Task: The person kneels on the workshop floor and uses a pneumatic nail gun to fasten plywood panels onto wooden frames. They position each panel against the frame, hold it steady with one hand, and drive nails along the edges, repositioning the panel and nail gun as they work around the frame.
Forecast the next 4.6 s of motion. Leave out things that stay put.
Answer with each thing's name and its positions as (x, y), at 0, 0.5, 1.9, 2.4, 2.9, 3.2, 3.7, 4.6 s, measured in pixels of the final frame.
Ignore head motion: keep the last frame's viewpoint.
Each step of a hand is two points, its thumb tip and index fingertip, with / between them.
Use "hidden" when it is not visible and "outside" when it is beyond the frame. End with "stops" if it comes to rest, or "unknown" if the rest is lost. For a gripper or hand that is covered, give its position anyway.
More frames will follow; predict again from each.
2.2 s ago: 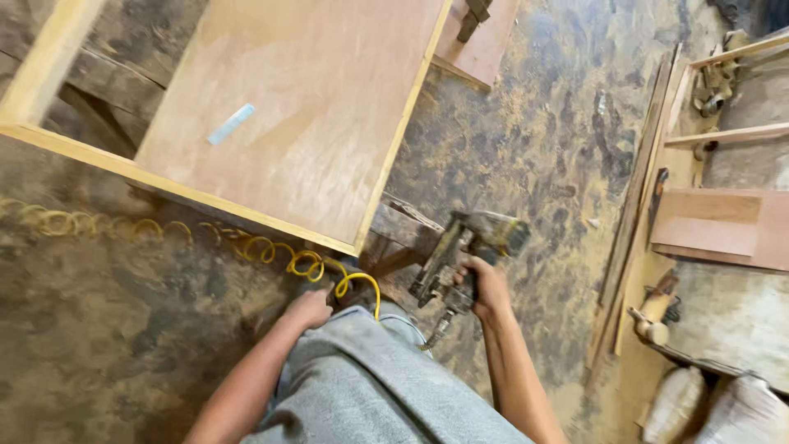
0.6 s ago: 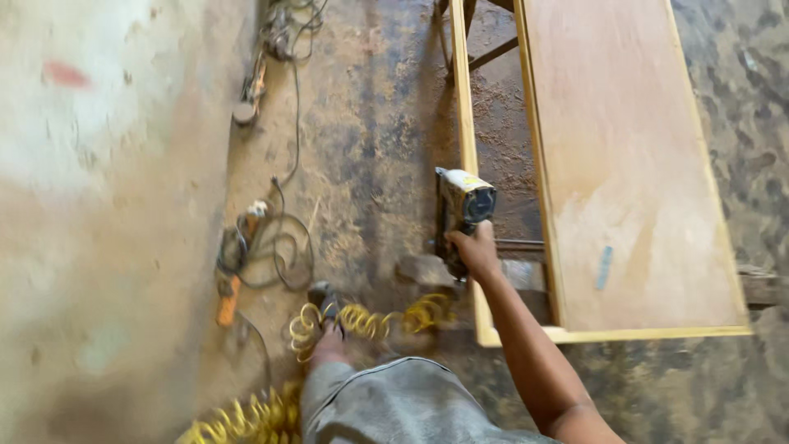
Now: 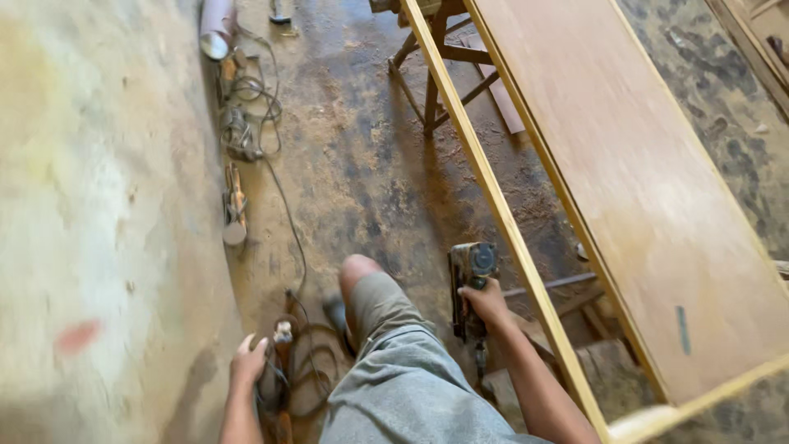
pneumatic nail gun: (472, 281) (420, 188) outside outside outside outside outside outside
yellow coiled air hose: (454, 337) (427, 233) outside outside outside outside outside outside
left hand: (272, 334)/(256, 328) (274, 181)/(264, 178) outside outside outside outside outside outside
right hand: (460, 289)/(463, 294) (409, 189)/(418, 191) outside outside outside outside outside outside

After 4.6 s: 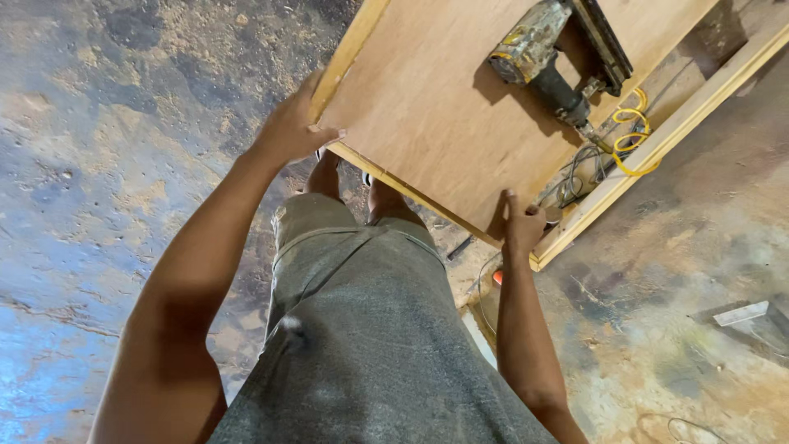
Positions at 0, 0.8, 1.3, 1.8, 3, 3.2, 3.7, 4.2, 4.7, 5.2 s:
left hand: (343, 134)/(316, 67) (344, 128)/(322, 65) (334, 118)/(319, 59) (327, 126)/(317, 69) (345, 104)/(342, 119) (346, 100)/(336, 110) (339, 96)/(338, 110) (346, 88)/(316, 98) (361, 94)/(345, 118) (373, 98)/(344, 107)
right hand: (506, 192)/(521, 205) (509, 188)/(526, 202) (503, 201)/(525, 204) (485, 234)/(492, 211) (490, 217)/(503, 197) (490, 214)/(502, 199) (487, 211)/(499, 196) (484, 210)/(501, 187) (486, 210)/(500, 190) (536, 171)/(551, 173)

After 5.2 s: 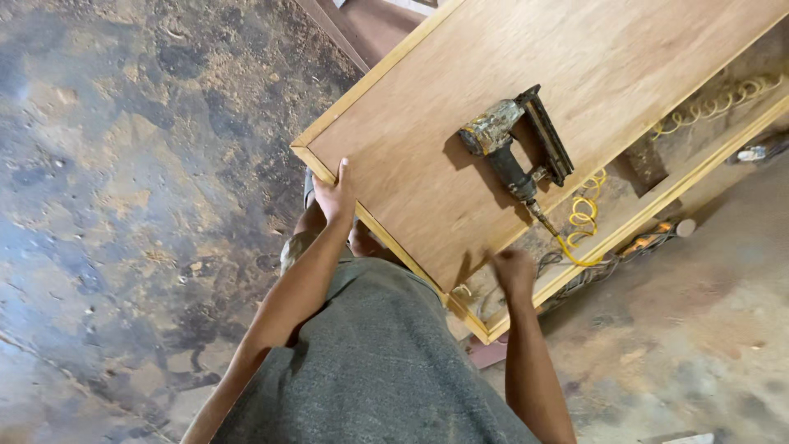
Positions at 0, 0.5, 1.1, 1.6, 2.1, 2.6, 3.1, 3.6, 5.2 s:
pneumatic nail gun: (515, 144) (513, 134) (427, 188) (486, 250) (499, 317) (493, 311) (495, 314) (492, 310) (486, 314)
yellow coiled air hose: (583, 216) (582, 211) (742, 60) (731, 74) (570, 224) (577, 229) (558, 216) (576, 220) (562, 212)
left hand: (347, 153)/(322, 156) (352, 152)/(333, 163) (367, 155)/(347, 172) (366, 157)/(343, 173) (336, 137)/(313, 163) (327, 129)/(316, 171) (330, 129)/(318, 163) (332, 127)/(303, 144) (336, 144)/(321, 155)
right hand: (480, 252)/(495, 258) (488, 154)/(536, 117) (437, 204)/(433, 194) (486, 254)/(481, 243) (498, 325)/(496, 322) (493, 323)/(487, 324) (490, 325)/(486, 325) (495, 323)/(491, 327) (486, 334)/(489, 337)

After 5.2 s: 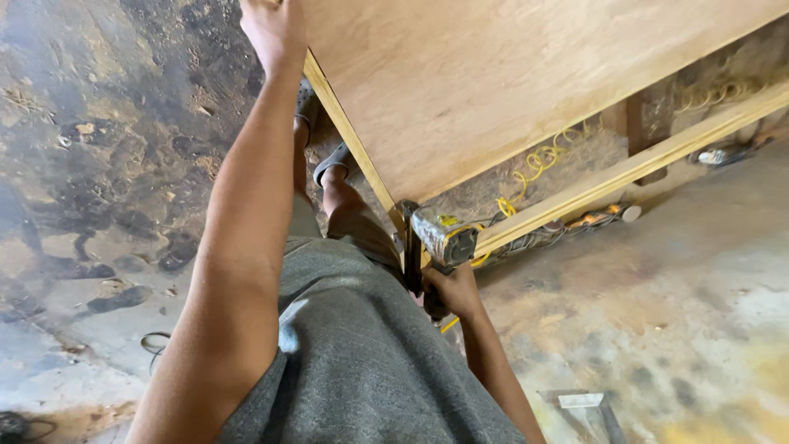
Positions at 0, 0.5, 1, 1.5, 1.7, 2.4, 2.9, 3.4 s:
pneumatic nail gun: (434, 249) (440, 103) outside outside outside (462, 163) outside outside
yellow coiled air hose: (540, 160) (533, 152) (426, 205) (421, 194) (422, 195) (537, 142) (462, 188) (453, 179)
right hand: (428, 272)/(430, 276) (431, 136)/(418, 105) outside outside outside (462, 176)/(450, 157) outside outside

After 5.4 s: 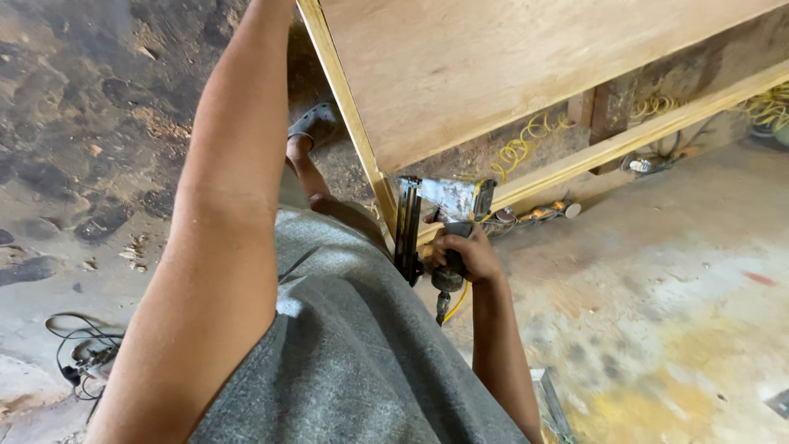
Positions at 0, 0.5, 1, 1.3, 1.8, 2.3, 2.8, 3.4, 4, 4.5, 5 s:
pneumatic nail gun: (441, 226) (427, 182) outside outside outside outside outside (407, 80) (419, 136) (425, 166) (425, 188)
yellow coiled air hose: (520, 148) (538, 157) (427, 196) (425, 192) (424, 192) (433, 190) (439, 188) (502, 134) (505, 152) (504, 154) (508, 160)
right hand: (439, 240)/(429, 223) (423, 196)/(421, 189) outside outside outside outside (383, 26)/(378, 21) (401, 100)/(394, 90) (413, 155)/(406, 143) (417, 184)/(412, 172) (420, 205)/(414, 195)

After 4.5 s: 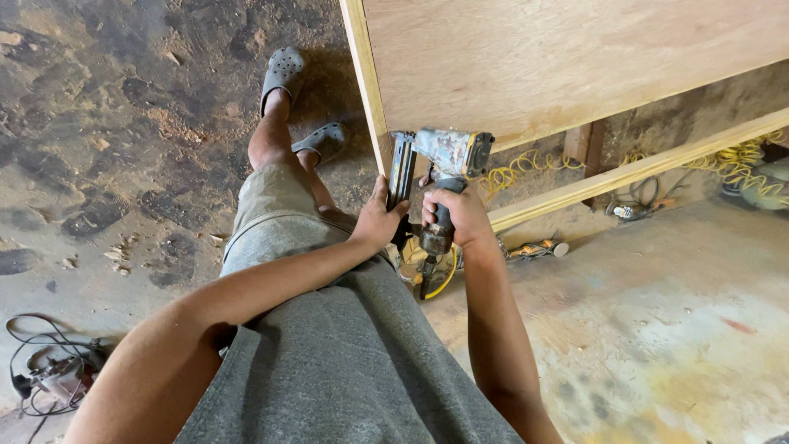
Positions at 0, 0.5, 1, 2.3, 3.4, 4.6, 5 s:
pneumatic nail gun: (438, 179) (434, 201) (434, 187) outside outside outside outside
yellow coiled air hose: (512, 173) (513, 179) (513, 179) outside outside outside outside
left hand: (405, 203)/(380, 173) (405, 222)/(379, 193) (402, 210)/(377, 180) outside outside outside outside
right hand: (430, 195)/(424, 184) (429, 216)/(423, 207) (425, 203)/(424, 194) outside outside outside outside

